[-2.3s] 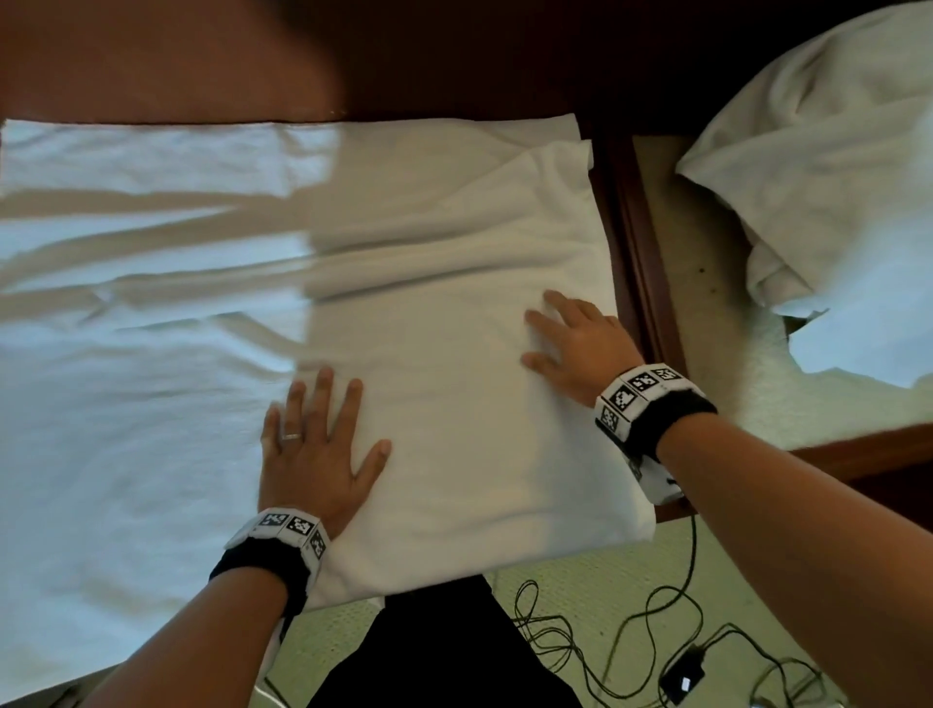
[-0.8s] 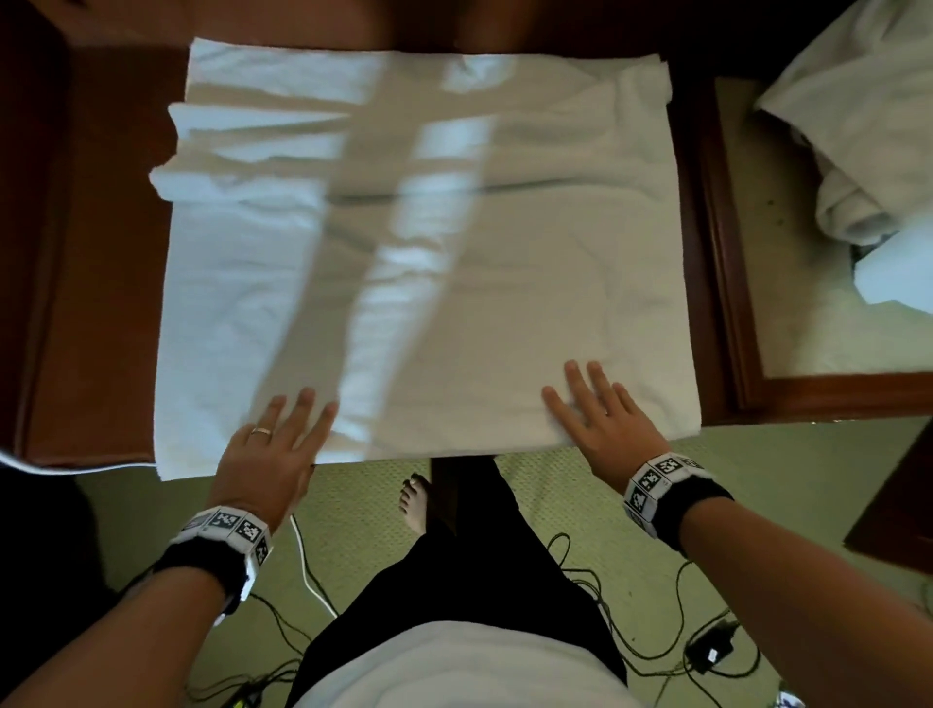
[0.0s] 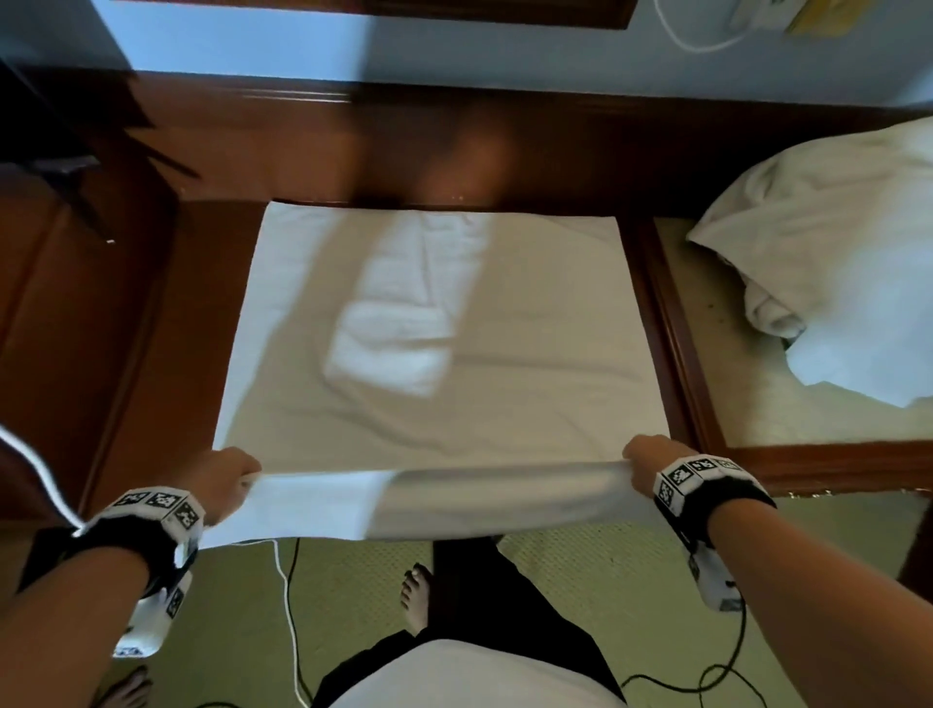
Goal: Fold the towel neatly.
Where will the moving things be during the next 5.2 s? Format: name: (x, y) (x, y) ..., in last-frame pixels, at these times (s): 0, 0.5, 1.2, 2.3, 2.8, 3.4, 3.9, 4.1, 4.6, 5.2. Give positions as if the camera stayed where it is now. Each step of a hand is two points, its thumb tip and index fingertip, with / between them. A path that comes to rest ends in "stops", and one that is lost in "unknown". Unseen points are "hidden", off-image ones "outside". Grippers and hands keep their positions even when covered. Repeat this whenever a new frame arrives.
white hotel towel with gold lettering: (437, 372) (442, 327) (438, 334) (446, 332) (445, 338) (450, 341) (450, 330) (456, 326) (449, 386) (438, 377)
left hand: (226, 485)/(235, 499) (251, 332)/(255, 344) (343, 407)/(321, 371) (364, 389)/(346, 357) (357, 313)/(340, 303) (357, 247)/(359, 218) (350, 233)/(344, 228) (345, 226)/(338, 224) (314, 401)/(308, 392) (349, 431)/(362, 396)
right hand: (640, 471)/(634, 469) (622, 324)/(611, 326) (523, 383)/(540, 349) (495, 398)/(502, 355) (533, 320)/(536, 317) (567, 246)/(547, 215) (566, 229)/(568, 226) (577, 222)/(577, 218) (604, 386)/(607, 370) (610, 419)/(589, 385)

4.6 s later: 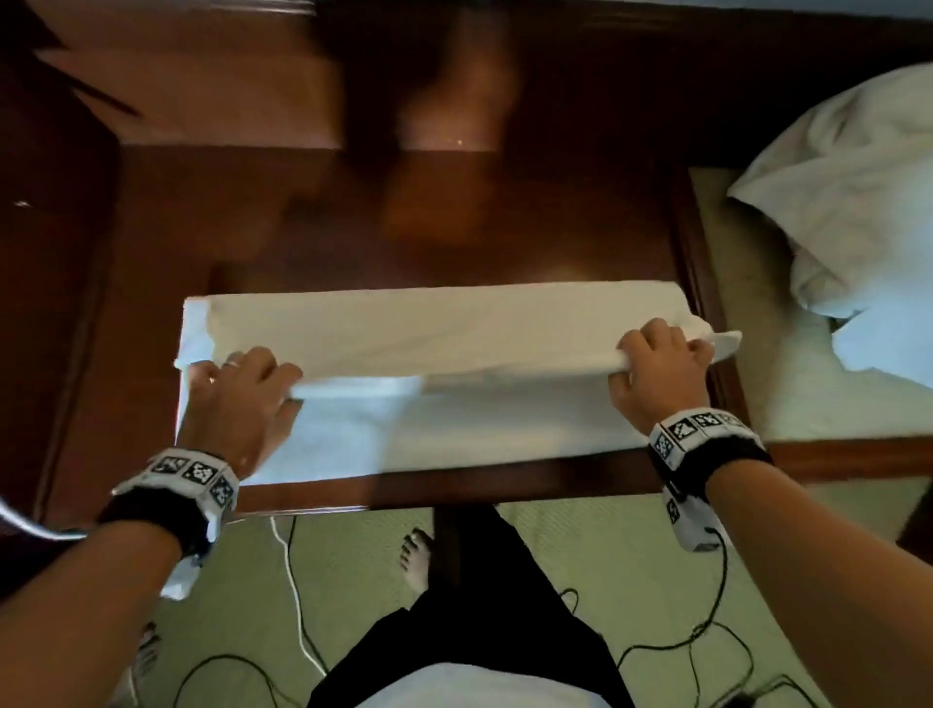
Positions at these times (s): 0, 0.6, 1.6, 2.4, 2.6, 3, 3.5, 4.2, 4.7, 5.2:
white hotel towel with gold lettering: (445, 377) (433, 359) (438, 356) (433, 360) (428, 361) (421, 362) (423, 362) (551, 273) (524, 314) (542, 310)
left hand: (285, 401)/(280, 388) (333, 424)/(347, 382) (234, 457)/(256, 426) (283, 406)/(248, 366) (382, 397)/(354, 349) (414, 393)/(389, 345) (415, 385)/(387, 347) (461, 350)/(455, 323) (399, 395)/(430, 344) (439, 406)/(453, 376)
right hand: (625, 377)/(629, 358) (627, 409)/(604, 369) (568, 441)/(529, 406) (467, 408)/(473, 374) (440, 409)/(439, 363) (619, 356)/(633, 325) (645, 361)/(657, 361) (669, 157)/(678, 136) (508, 437)/(494, 400) (578, 458)/(580, 421)

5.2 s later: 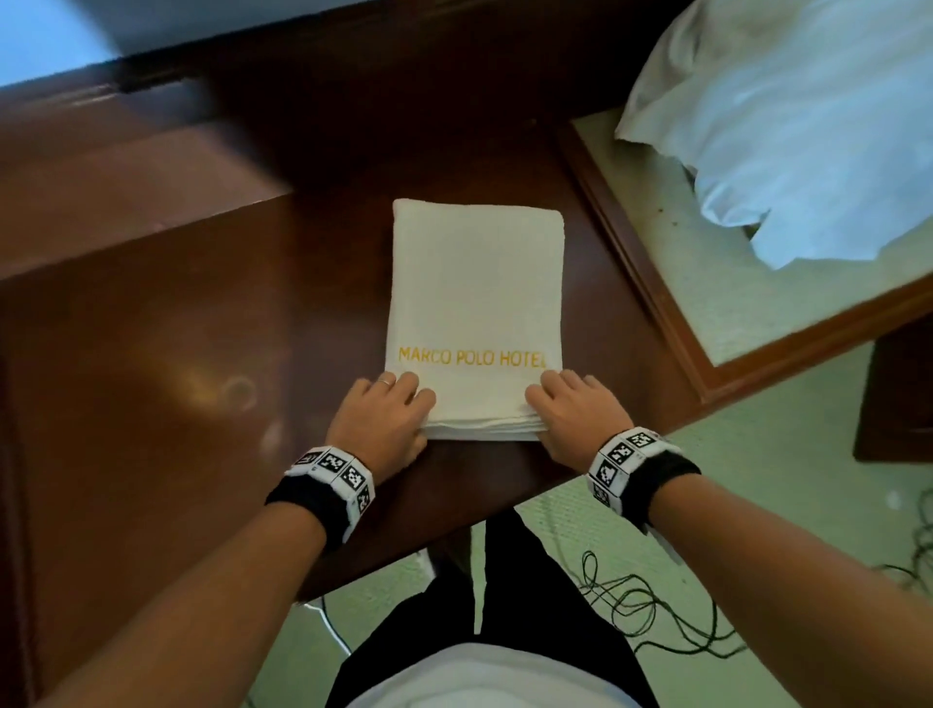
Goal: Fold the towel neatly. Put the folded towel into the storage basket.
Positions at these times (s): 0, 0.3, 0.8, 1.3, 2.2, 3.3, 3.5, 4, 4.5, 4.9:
white hotel towel with gold lettering: (475, 315) (473, 316) (475, 314) (476, 319) (476, 338) outside outside outside outside outside
left hand: (407, 447)/(410, 414) (391, 440)/(406, 413) (457, 357)/(439, 322) (434, 298)/(402, 249) (437, 371)/(412, 378) outside outside outside outside outside
right hand: (556, 446)/(546, 411) (553, 439)/(553, 417) (494, 361)/(504, 337) (514, 299)/(532, 260) (517, 368)/(537, 374) outside outside outside outside outside

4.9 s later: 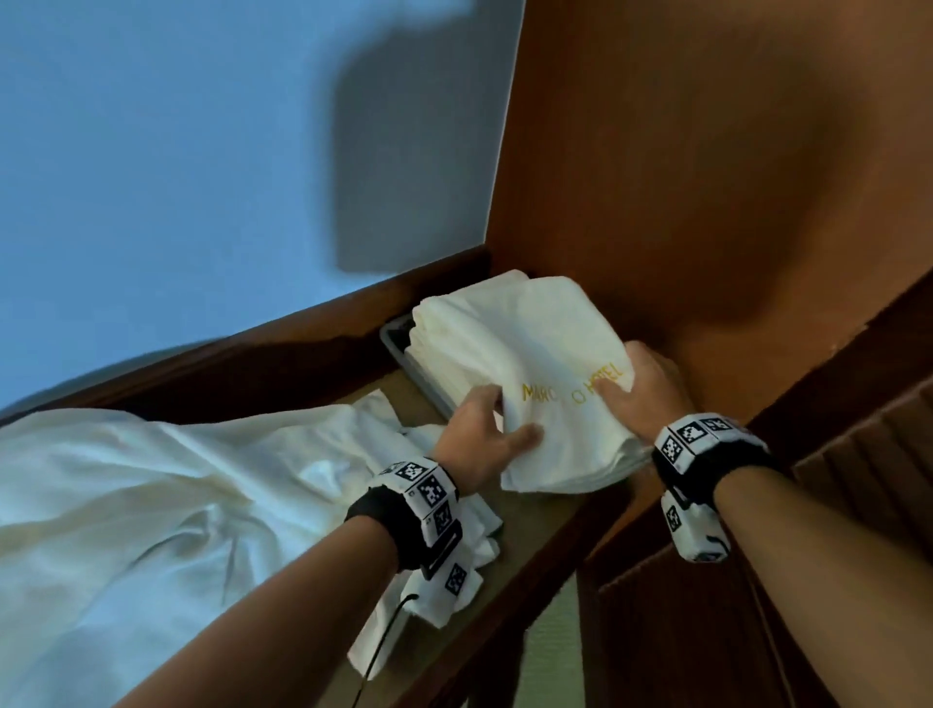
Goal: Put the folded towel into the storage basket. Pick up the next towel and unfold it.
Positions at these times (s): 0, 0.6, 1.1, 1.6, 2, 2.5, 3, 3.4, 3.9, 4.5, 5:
white hotel towel with gold lettering: (547, 380) (535, 335) (541, 327) (525, 329) (530, 334) (382, 391) stops
white hotel towel with gold lettering: (146, 526) (146, 526) (146, 526) (146, 526) (146, 526) (146, 526) (146, 526) (117, 607) (60, 659) outside outside
left hand: (549, 421)/(524, 400) (538, 412)/(513, 405) (508, 343)/(476, 323) (480, 351)/(454, 309) (479, 343)/(462, 301) (365, 398)/(345, 384) outside (44, 680)/(17, 644) outside unknown
right hand: (601, 382)/(617, 370) (585, 357)/(588, 350) (579, 349)/(582, 323) (525, 392)/(539, 346) (527, 391)/(544, 346) (461, 399)/(476, 403) (203, 558)/(219, 563) (171, 540)/(153, 520) outside outside unknown

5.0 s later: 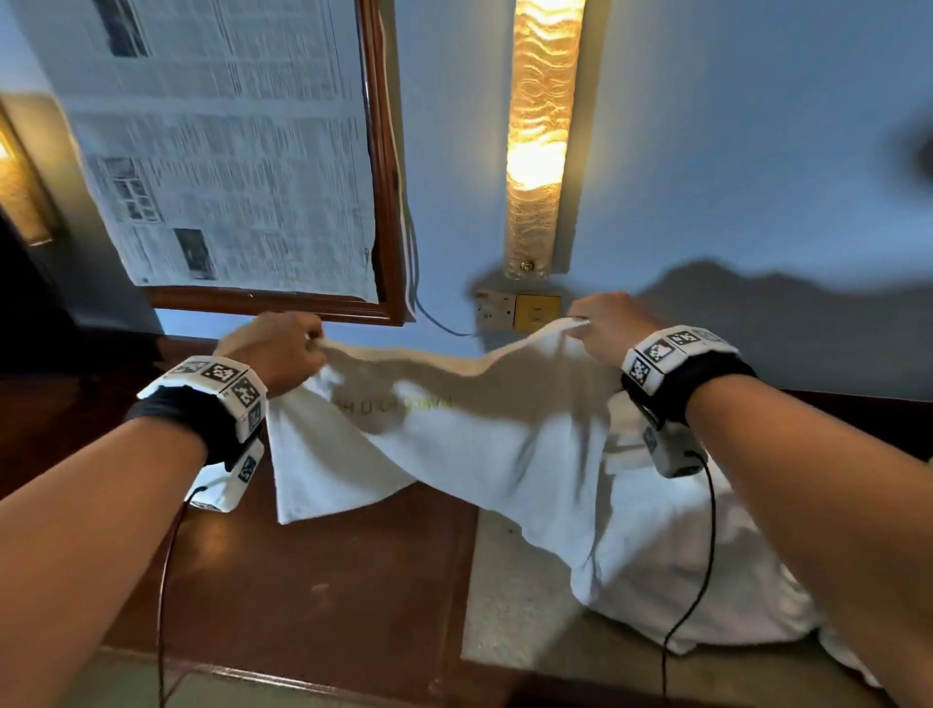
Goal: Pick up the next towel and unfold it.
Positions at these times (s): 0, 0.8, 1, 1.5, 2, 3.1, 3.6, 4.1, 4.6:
white hotel towel with gold lettering: (488, 445) (446, 447) (441, 439) (433, 429) (412, 394) (438, 434) (462, 451) (380, 496) (110, 670)
left hand: (327, 354)/(322, 354) (398, 366)/(391, 384) (406, 336)/(403, 355) (348, 284)/(352, 306) (372, 286)/(386, 287) (432, 292)/(431, 324) (459, 338)/(436, 375) (334, 355)/(350, 396) outside
right hand: (579, 331)/(574, 341) (456, 352)/(462, 364) (419, 331)/(425, 340) (492, 404)/(494, 412) (380, 270)/(397, 293) (448, 385)/(487, 394) (549, 407)/(532, 402) (364, 375)/(391, 409) (277, 648)/(276, 651)

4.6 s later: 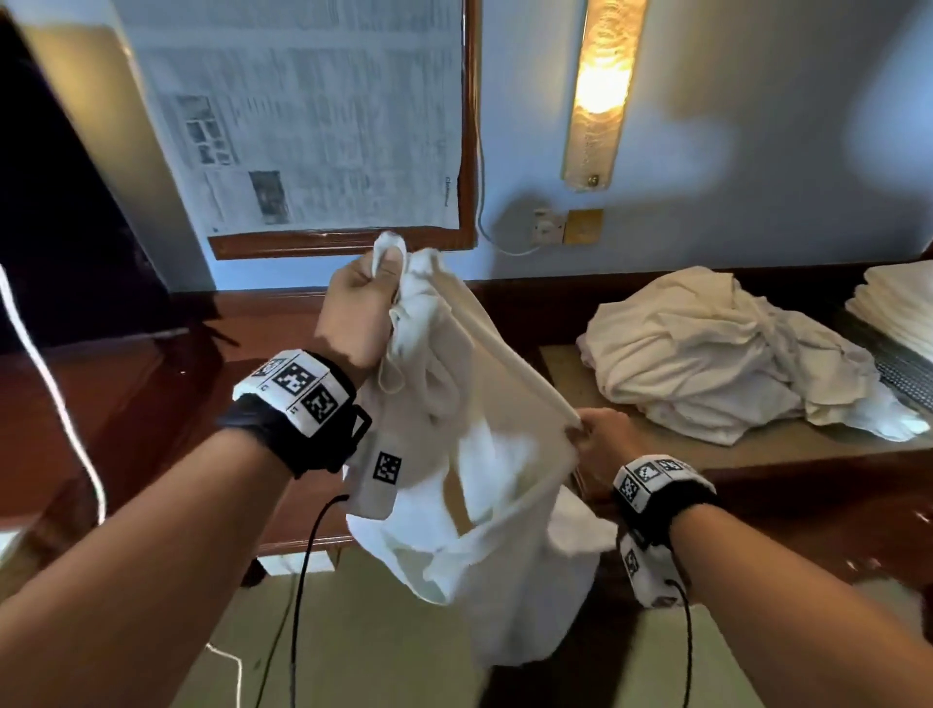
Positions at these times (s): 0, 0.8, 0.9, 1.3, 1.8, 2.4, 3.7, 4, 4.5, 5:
white hotel towel with gold lettering: (474, 467) (388, 515) (387, 523) (412, 499) (429, 515) (435, 469) (375, 431) (356, 437) (357, 473) (422, 440)
left hand: (392, 243)/(405, 287) (330, 328)/(338, 362) (329, 324)/(339, 355) (402, 343)/(413, 372) (419, 361)/(439, 390) (420, 333)/(417, 383) (309, 85)/(313, 162) (308, 143)/(341, 144) (337, 249)/(348, 269) (402, 263)/(396, 294)
right hand: (571, 435)/(565, 441) (413, 415)/(446, 410) (456, 464)/(464, 462) (460, 463)/(473, 467) (450, 349)/(441, 363) (535, 414)/(559, 434) (335, 60)/(294, 46) (281, 79)/(247, 66) (322, 222)/(322, 232) (412, 246)/(424, 250)

